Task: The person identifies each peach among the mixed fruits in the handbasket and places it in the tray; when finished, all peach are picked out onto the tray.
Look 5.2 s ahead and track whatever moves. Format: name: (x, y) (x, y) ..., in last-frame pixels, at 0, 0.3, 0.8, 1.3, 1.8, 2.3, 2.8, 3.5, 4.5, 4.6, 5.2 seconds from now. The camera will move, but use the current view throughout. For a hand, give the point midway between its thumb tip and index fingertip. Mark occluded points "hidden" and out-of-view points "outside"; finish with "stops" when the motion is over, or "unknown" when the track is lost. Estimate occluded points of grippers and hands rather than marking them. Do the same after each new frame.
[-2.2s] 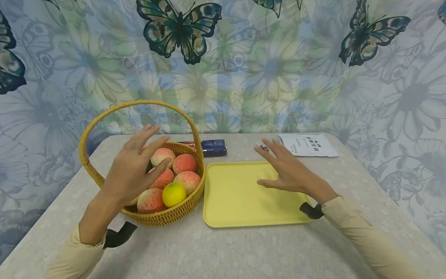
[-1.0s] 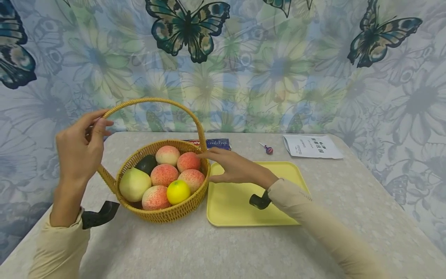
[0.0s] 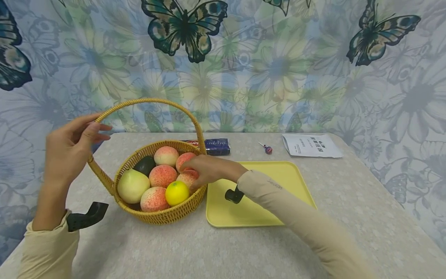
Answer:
pink and cream peach: (188, 181) (187, 180) (188, 181) (188, 179) (189, 175) (190, 170) (192, 169) (200, 164) (225, 164) (226, 165) (229, 170)
left hand: (97, 120) (95, 123) (95, 127) (95, 126) (95, 126) (94, 127) (94, 127) (94, 126) (93, 130) (94, 130) unknown
right hand: (179, 182) (178, 181) (180, 181) (180, 179) (180, 172) (181, 169) (182, 168) (192, 161) (216, 162) (217, 163) (221, 167)

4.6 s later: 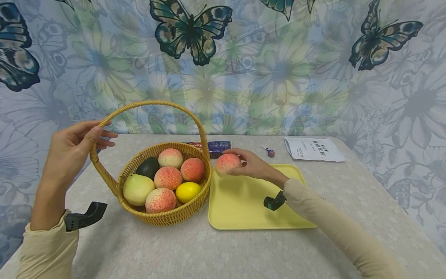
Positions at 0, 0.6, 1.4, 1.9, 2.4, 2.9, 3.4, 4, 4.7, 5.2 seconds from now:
pink and cream peach: (228, 165) (231, 171) (231, 173) stops
right hand: (219, 163) (223, 168) (224, 169) (223, 169) (223, 170) (222, 166) (215, 157) (193, 162) (184, 166) (180, 167)

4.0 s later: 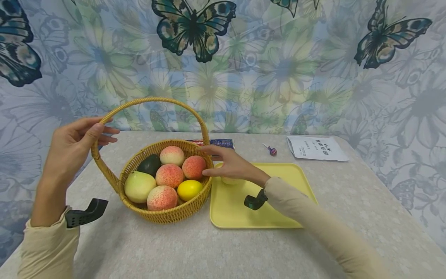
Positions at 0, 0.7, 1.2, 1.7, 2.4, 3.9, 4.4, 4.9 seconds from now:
reddish peach: (194, 167) (194, 167) (193, 167) (194, 167) (195, 169) (193, 165) (204, 162) (219, 161)
right hand: (195, 161) (186, 164) (182, 165) (185, 165) (188, 169) (184, 161) (196, 155) (212, 157)

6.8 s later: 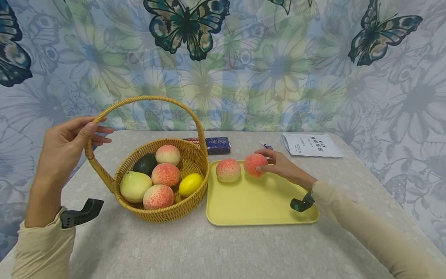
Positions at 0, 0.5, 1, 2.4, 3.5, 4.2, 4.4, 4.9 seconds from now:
right hand: (249, 162) (249, 164) (251, 164) (251, 167) (238, 149) (196, 151) (185, 155) (165, 164)

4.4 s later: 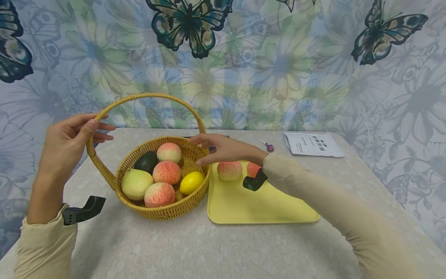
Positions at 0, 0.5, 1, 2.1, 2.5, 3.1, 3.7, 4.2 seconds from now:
right hand: (186, 153) (166, 162) (161, 164) (154, 166) (153, 168) (154, 172) (158, 171) (160, 169)

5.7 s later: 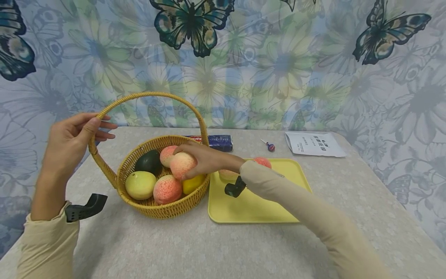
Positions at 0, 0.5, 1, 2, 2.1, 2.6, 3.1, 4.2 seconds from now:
pink and cream peach: (183, 166) (189, 165) (200, 164) (236, 164) (240, 165) (255, 162) (269, 157) (291, 159)
right hand: (172, 166) (179, 163) (192, 161) (229, 162) (232, 162) (248, 159) (262, 154) (283, 154)

